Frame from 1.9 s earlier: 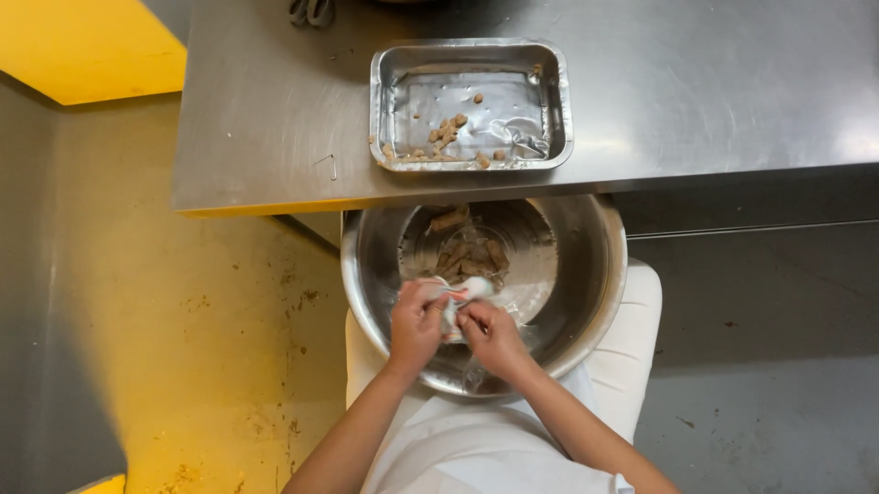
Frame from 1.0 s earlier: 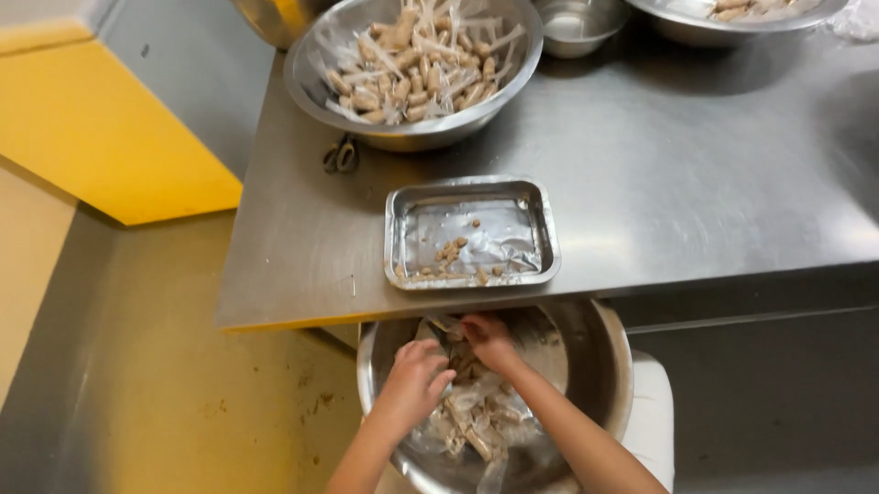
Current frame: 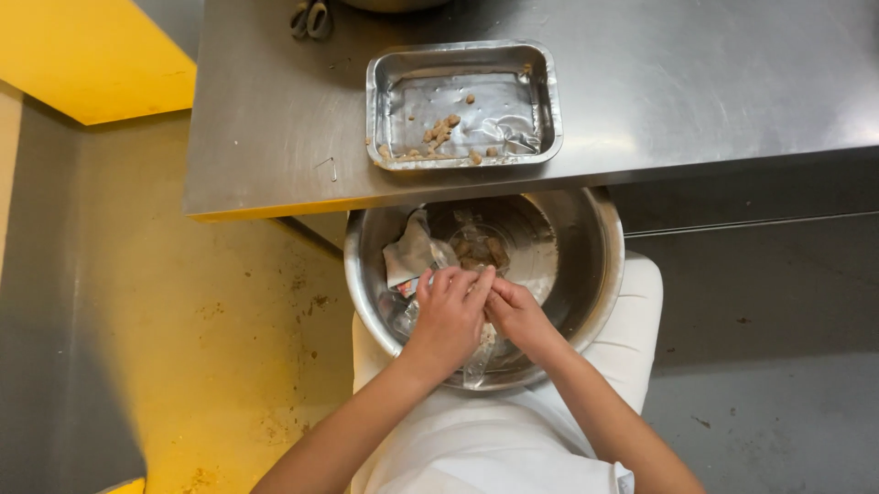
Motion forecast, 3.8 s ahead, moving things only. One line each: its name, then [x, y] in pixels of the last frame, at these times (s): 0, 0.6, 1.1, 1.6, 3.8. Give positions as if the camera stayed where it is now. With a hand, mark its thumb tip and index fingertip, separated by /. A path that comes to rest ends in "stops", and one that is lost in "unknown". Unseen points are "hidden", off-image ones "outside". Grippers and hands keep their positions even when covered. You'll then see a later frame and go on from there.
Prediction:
small sausage in clear wrapper: [483, 305] [626, 297] [536, 292] [466, 306] [487, 299]
left hand: [479, 304]/[494, 272] [476, 169]/[483, 163] [475, 266]/[471, 212] [461, 278]/[467, 289] [475, 293]/[474, 288]
right hand: [476, 282]/[471, 302] [624, 294]/[608, 312] [529, 277]/[528, 284] [481, 288]/[481, 285] [505, 293]/[500, 291]

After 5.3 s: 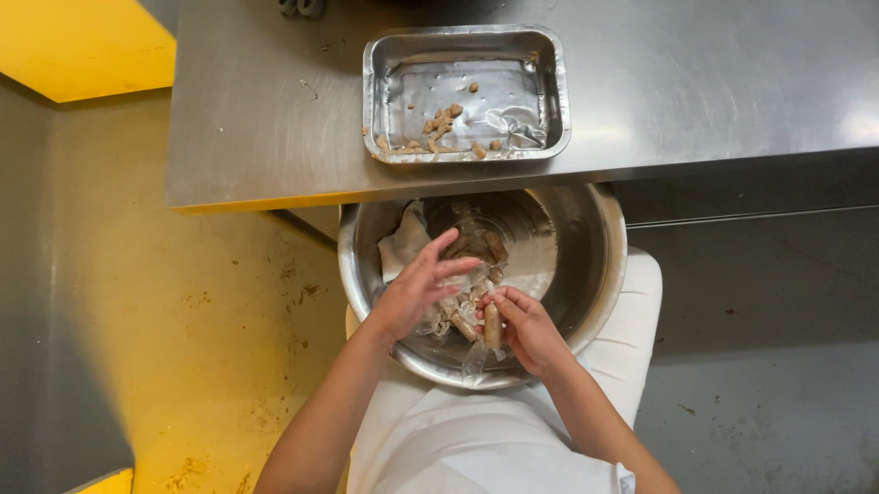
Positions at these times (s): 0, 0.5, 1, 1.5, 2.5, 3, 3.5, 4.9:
white cloth with red and blue print: [404, 244] [469, 305] [419, 246] stops
small sausage in clear wrapper: [492, 324] [475, 308] [440, 281] hidden hidden hidden hidden hidden
small sausage in clear wrapper: hidden hidden hidden [486, 261] [503, 334] [496, 320] [468, 295] [482, 279]
left hand: [439, 253]/[455, 235] [472, 292]/[469, 287] [454, 291]/[442, 250] [467, 277]/[458, 279] [500, 337]/[506, 327] [503, 280]/[512, 296] [442, 237]/[451, 254] [488, 272]/[491, 269]
right hand: [495, 294]/[483, 300] [477, 297]/[472, 300] [482, 252]/[469, 237] [505, 258]/[503, 255] [518, 326]/[519, 323] [496, 306]/[484, 310] [466, 286]/[453, 294] [499, 256]/[493, 249]

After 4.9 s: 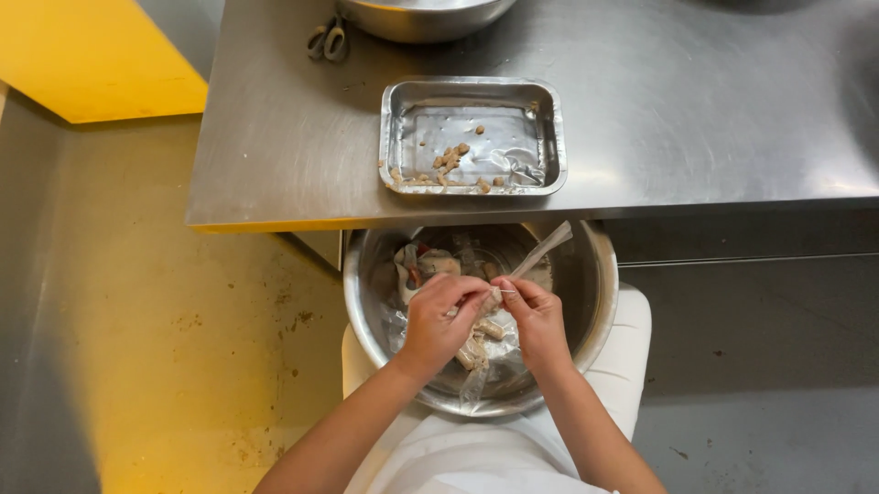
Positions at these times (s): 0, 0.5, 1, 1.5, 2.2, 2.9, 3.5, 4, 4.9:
white cloth with red and blue print: [422, 268] [422, 268] [422, 268] [422, 268] [422, 268] [487, 298] [415, 285] stops
small sausage in clear wrapper: [486, 303] [494, 313] [498, 316] [491, 344] [486, 346] [474, 328] [437, 313] hidden hidden
small sausage in clear wrapper: hidden hidden hidden hidden hidden hidden hidden [503, 297] [505, 336]
left hand: [493, 295]/[496, 293] [353, 193]/[354, 179] [480, 302]/[492, 316] [488, 339]/[491, 333] [485, 332]/[486, 328] [474, 316]/[470, 300] [439, 326]/[433, 299] [468, 293]/[473, 280] [483, 308]/[498, 291]
right hand: [501, 283]/[496, 277] [498, 295]/[489, 305] [500, 300]/[494, 302] [493, 334]/[487, 331] [492, 334]/[485, 325] [478, 316]/[474, 320] [463, 290]/[454, 279] [509, 286]/[511, 284] [501, 319]/[495, 338]

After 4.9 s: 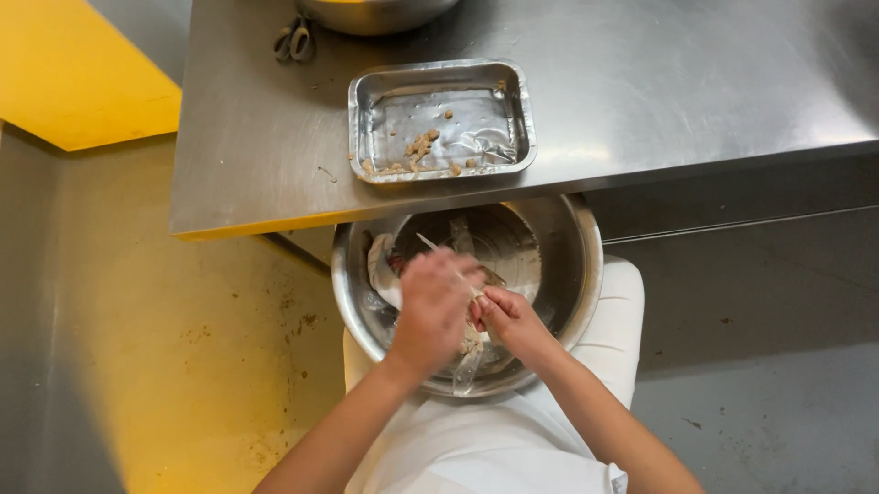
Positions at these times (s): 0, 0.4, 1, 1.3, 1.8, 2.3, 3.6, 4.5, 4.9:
white cloth with red and blue print: [386, 272] [386, 272] [386, 272] [386, 272] [386, 272] [386, 272] [386, 272] [423, 282] [386, 303]
small sausage in clear wrapper: [479, 312] [478, 321] [574, 307] [479, 307] [468, 313] [467, 301] [480, 344] [440, 295] [373, 154]
left hand: [453, 286]/[466, 267] [468, 316]/[460, 312] [372, 210]/[390, 161] [444, 275]/[458, 264] [458, 285]/[468, 290] [460, 274]/[468, 288] [480, 323]/[483, 318] [416, 288]/[407, 266] [380, 199]/[369, 158]
right hand: [477, 297]/[473, 315] [477, 312]/[481, 323] [567, 291]/[554, 306] [480, 301]/[471, 312] [471, 304]/[472, 309] [473, 295]/[473, 289] [481, 326]/[472, 327] [446, 306]/[437, 311] [467, 268]/[473, 257]

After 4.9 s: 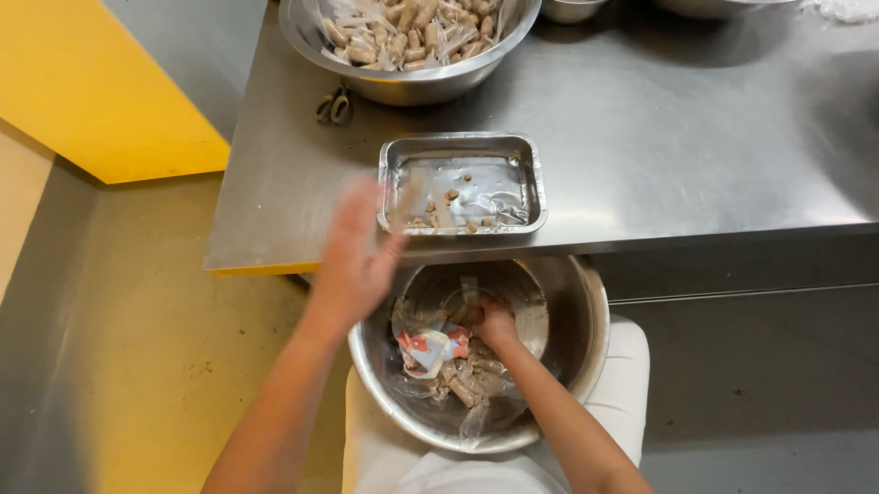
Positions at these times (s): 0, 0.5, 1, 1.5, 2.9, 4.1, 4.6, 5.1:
small sausage in clear wrapper: hidden [475, 324] [463, 376] [460, 369] [474, 341] [497, 355] [496, 372] [486, 381]
left hand: [407, 245]/[400, 209] [455, 332]/[454, 330] [433, 287]/[446, 303] [453, 324]/[469, 330] [454, 321]/[459, 323] [478, 342]/[487, 353] [487, 352]/[495, 347] [481, 369]/[486, 366]
right hand: [476, 314]/[481, 304] [473, 303]/[466, 303] [462, 351]/[450, 357] [460, 350]/[458, 364] [492, 318]/[486, 317] [505, 329]/[500, 339] [496, 354]/[488, 355] [488, 368]/[492, 365]

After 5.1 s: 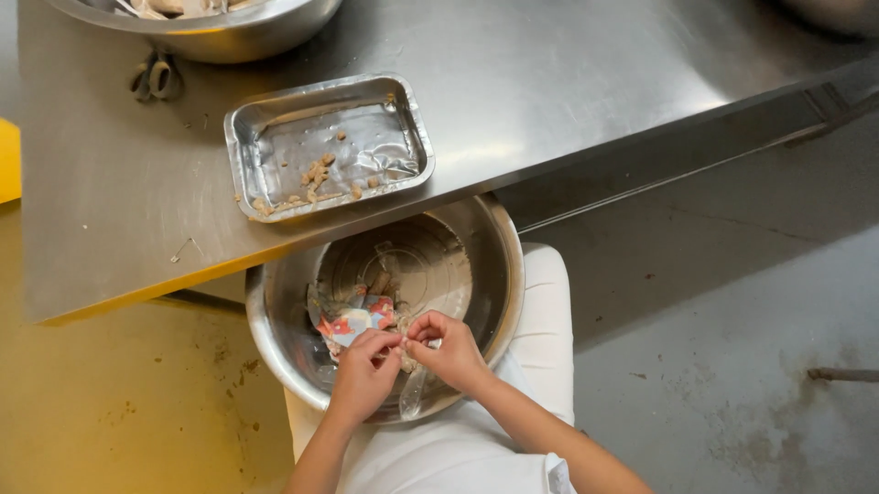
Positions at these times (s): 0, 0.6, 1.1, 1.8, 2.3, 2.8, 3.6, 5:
white cloth with red and blue print: [354, 324] [355, 319] [362, 329] [302, 324] stops
small sausage in clear wrapper: [408, 358] [406, 360] [367, 354] [104, 42] hidden hidden hidden hidden
small sausage in clear wrapper: hidden hidden hidden [389, 303] [404, 304] [393, 343] [397, 354] [386, 329]
left hand: [401, 347]/[406, 342] [359, 326]/[353, 316] [338, 335]/[347, 343] [281, 247]/[267, 203] [372, 293]/[381, 287] [358, 277]/[377, 288] [367, 336]/[381, 308] [372, 312]/[346, 276]
right hand: [408, 344]/[410, 340] [400, 339]/[390, 338] [372, 363]/[370, 372] [391, 317]/[397, 313] [430, 294]/[430, 286] [386, 325]/[379, 321] [380, 320]/[379, 338] [390, 319]/[391, 324]

